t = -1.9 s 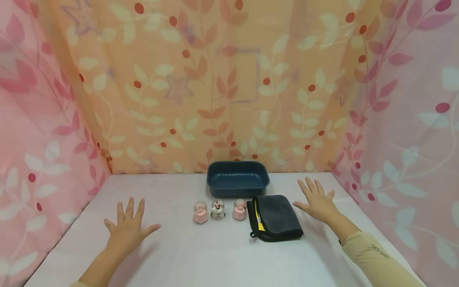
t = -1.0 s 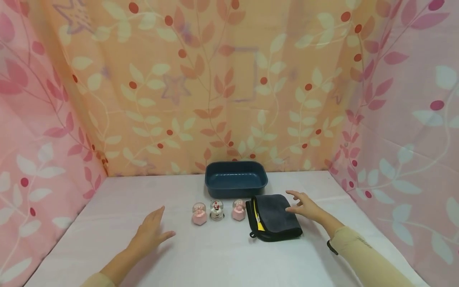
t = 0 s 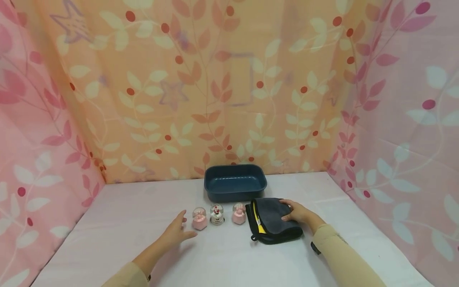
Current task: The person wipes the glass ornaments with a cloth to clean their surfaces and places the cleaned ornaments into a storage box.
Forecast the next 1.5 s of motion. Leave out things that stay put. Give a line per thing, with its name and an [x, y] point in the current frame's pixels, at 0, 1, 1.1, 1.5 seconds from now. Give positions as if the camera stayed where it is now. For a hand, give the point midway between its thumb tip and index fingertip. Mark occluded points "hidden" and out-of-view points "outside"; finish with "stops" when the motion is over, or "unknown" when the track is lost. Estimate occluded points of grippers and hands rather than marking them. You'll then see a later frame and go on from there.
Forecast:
dark gray and yellow cloth: [275, 221] [273, 216] [274, 212] [277, 201]
left hand: [189, 224] [197, 221] stops
right hand: [281, 213] [280, 201] [281, 198] [286, 185]

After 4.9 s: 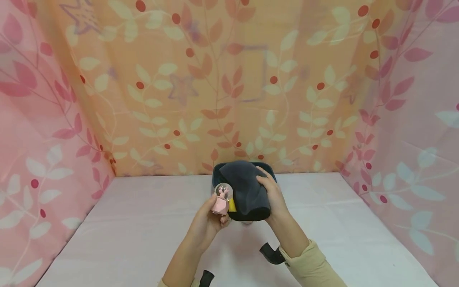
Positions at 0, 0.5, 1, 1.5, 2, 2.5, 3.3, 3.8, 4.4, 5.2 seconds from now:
small snow globe with pink base: [222, 199] [219, 204] [220, 209] [222, 206] [223, 205] [225, 201] [221, 202] [226, 202] [224, 198] [221, 206]
dark gray and yellow cloth: [245, 190] [225, 190] [224, 188] [233, 192] [234, 192] [245, 192] [232, 190] [237, 189] [244, 195] [228, 191]
left hand: [219, 197] [217, 198] [220, 209] [224, 202] [222, 203] [220, 198] [222, 198] [225, 199] [223, 195] [214, 190]
right hand: [255, 171] [229, 197] [226, 195] [238, 180] [236, 179] [259, 177] [233, 191] [243, 178] [256, 179] [227, 193]

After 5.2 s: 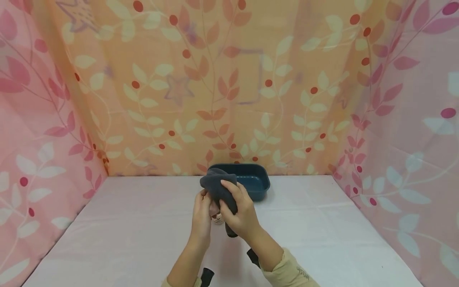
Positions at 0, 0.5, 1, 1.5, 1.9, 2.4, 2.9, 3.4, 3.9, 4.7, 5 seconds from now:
small snow globe with pink base: [214, 206] [221, 201] [225, 197] [226, 200] [225, 200] [224, 196] [218, 206] [224, 202] [227, 200] [230, 198] [227, 202]
dark gray and yellow cloth: [222, 191] [232, 192] [240, 188] [239, 188] [238, 189] [246, 191] [226, 190] [237, 190] [238, 193] [242, 189] [239, 192]
left hand: [208, 191] [217, 195] [221, 192] [223, 199] [223, 200] [221, 200] [223, 203] [225, 206] [225, 205] [227, 199] [224, 199]
right hand: [221, 193] [240, 180] [246, 179] [242, 182] [244, 177] [255, 178] [223, 196] [239, 181] [246, 179] [253, 180] [248, 183]

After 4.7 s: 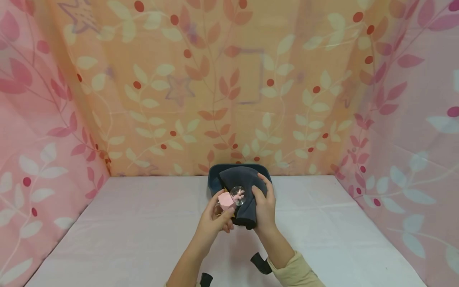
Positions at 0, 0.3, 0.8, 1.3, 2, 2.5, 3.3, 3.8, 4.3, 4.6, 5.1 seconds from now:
small snow globe with pink base: [231, 199] [228, 202] [225, 200] [221, 212] [225, 200] [217, 197] [223, 199] [218, 212] [218, 218] [220, 216] [220, 221]
dark gray and yellow cloth: [244, 190] [241, 193] [249, 190] [230, 199] [238, 199] [239, 199] [236, 204] [244, 195] [241, 199] [238, 194] [226, 203]
left hand: [228, 199] [226, 200] [222, 204] [227, 214] [222, 209] [210, 197] [219, 198] [211, 199] [216, 206] [220, 206] [221, 211]
right hand: [255, 180] [250, 183] [258, 180] [226, 195] [242, 184] [251, 183] [241, 190] [250, 184] [247, 186] [239, 189] [224, 199]

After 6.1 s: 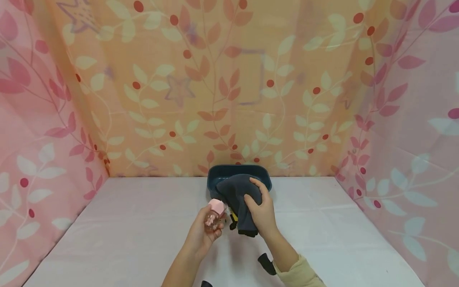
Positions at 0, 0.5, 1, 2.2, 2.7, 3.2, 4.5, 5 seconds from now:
small snow globe with pink base: [214, 214] [215, 217] [218, 219] [219, 217] [220, 221] stops
dark gray and yellow cloth: [240, 200] [226, 204] [228, 204] [233, 201] [229, 206] stops
left hand: [215, 207] [215, 212] [217, 215] [219, 208] [218, 213] stops
right hand: [245, 188] [224, 204] [225, 203] [235, 199] [226, 204] [231, 198] [231, 206] [228, 202]

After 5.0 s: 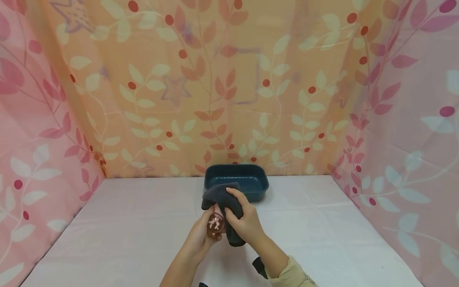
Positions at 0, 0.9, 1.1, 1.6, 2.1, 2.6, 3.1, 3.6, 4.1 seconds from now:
dark gray and yellow cloth: [228, 205] [234, 212] [237, 209] [233, 205] [227, 207] [233, 205] [238, 203] [228, 206] [235, 203]
right hand: [224, 201] [234, 197] [241, 194] [233, 200] [224, 203] [234, 194] [242, 195] [229, 205] [238, 192]

